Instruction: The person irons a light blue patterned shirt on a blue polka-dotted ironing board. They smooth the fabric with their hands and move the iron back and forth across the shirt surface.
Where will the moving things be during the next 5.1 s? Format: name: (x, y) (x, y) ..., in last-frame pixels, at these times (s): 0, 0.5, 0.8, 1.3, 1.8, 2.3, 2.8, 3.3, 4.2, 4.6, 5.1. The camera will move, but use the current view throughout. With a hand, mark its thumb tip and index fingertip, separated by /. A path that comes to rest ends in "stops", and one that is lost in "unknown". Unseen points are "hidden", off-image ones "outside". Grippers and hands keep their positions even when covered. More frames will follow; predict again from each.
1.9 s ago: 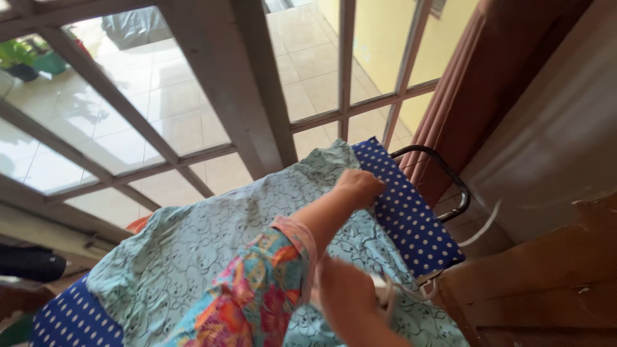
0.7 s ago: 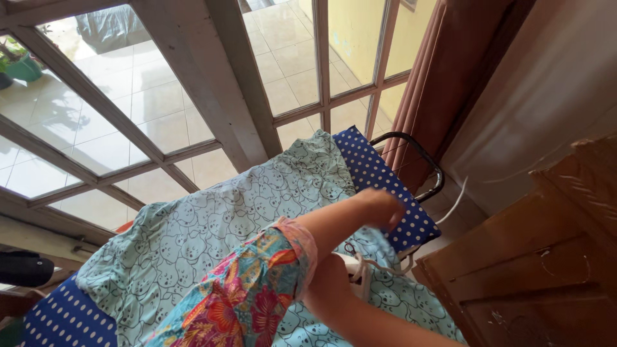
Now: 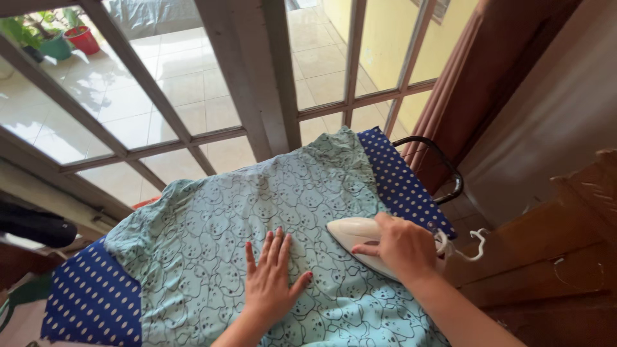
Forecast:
white clothes iron: (381, 246) (382, 224) (360, 220) (343, 202) (327, 162) (332, 170) (382, 221) (372, 211) (404, 255) (423, 209) (417, 203)
light blue patterned shirt: (270, 246) (270, 246) (270, 246) (270, 246) (270, 246) (270, 246) (270, 246) (270, 246) (270, 246) (270, 246) (277, 258)
left hand: (307, 269)/(286, 234) (310, 274)/(285, 236) (310, 274)/(284, 236) (300, 252)/(282, 223) (297, 251)/(277, 218) (298, 255)/(278, 220) (295, 252)/(278, 221) (293, 251)/(277, 221) (287, 249)/(271, 224) (213, 260)/(196, 248) (154, 297)/(141, 277)
right hand: (357, 243)/(388, 234) (359, 219)/(394, 214) (339, 217)/(371, 205) (321, 201)/(350, 187) (307, 150)/(337, 138) (312, 157)/(342, 145) (357, 217)/(389, 209) (347, 207)/(379, 199) (380, 238)/(410, 233) (404, 186)/(431, 182) (401, 184)/(420, 174)

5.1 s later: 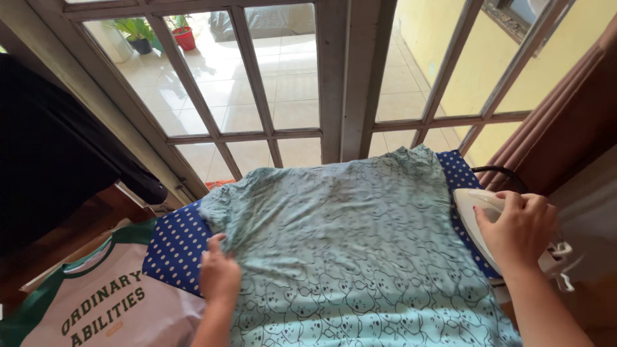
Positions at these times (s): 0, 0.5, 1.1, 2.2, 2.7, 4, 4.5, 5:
white clothes iron: (496, 231) (506, 240) (506, 240) (509, 235) (445, 210) (394, 169) (368, 177) (401, 218)
light blue patterned shirt: (337, 253) (307, 259) (294, 252) (297, 255) (297, 255) (298, 245) stops
left hand: (226, 258)/(220, 237) (232, 259)/(214, 244) (404, 275)/(406, 255) (385, 257)/(383, 229) (326, 240)/(307, 211) (300, 172)/(298, 167) (300, 171)/(295, 168) (305, 171)/(298, 162)
right hand: (479, 210)/(504, 204) (398, 254)/(417, 255) (403, 193)/(411, 191) (446, 204)/(480, 194) (422, 201)/(455, 192) (374, 162)/(404, 157) (350, 174)/(380, 168) (381, 215)/(415, 210)

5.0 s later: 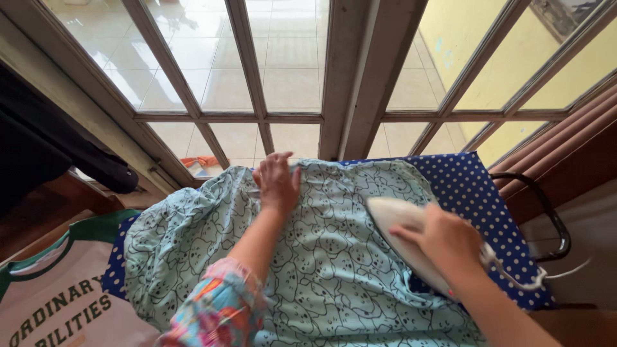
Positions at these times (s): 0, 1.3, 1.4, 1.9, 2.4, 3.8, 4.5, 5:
white clothes iron: (416, 241) (322, 176) (319, 171) (328, 192) (268, 174) (428, 195) (415, 247) (440, 229)
left hand: (302, 171)/(293, 159) (345, 306)/(346, 298) (337, 296)/(336, 285) (266, 240)/(218, 213) (262, 239)/(211, 213) (265, 243)/(218, 216) (262, 241)/(219, 213) (336, 279)/(325, 251)
right hand: (389, 229)/(427, 224) (299, 170)/(331, 156) (297, 168)/(328, 152) (313, 204)/(337, 174) (251, 176)/(283, 155) (404, 170)/(438, 174) (389, 227)/(423, 227) (420, 200)/(449, 199)

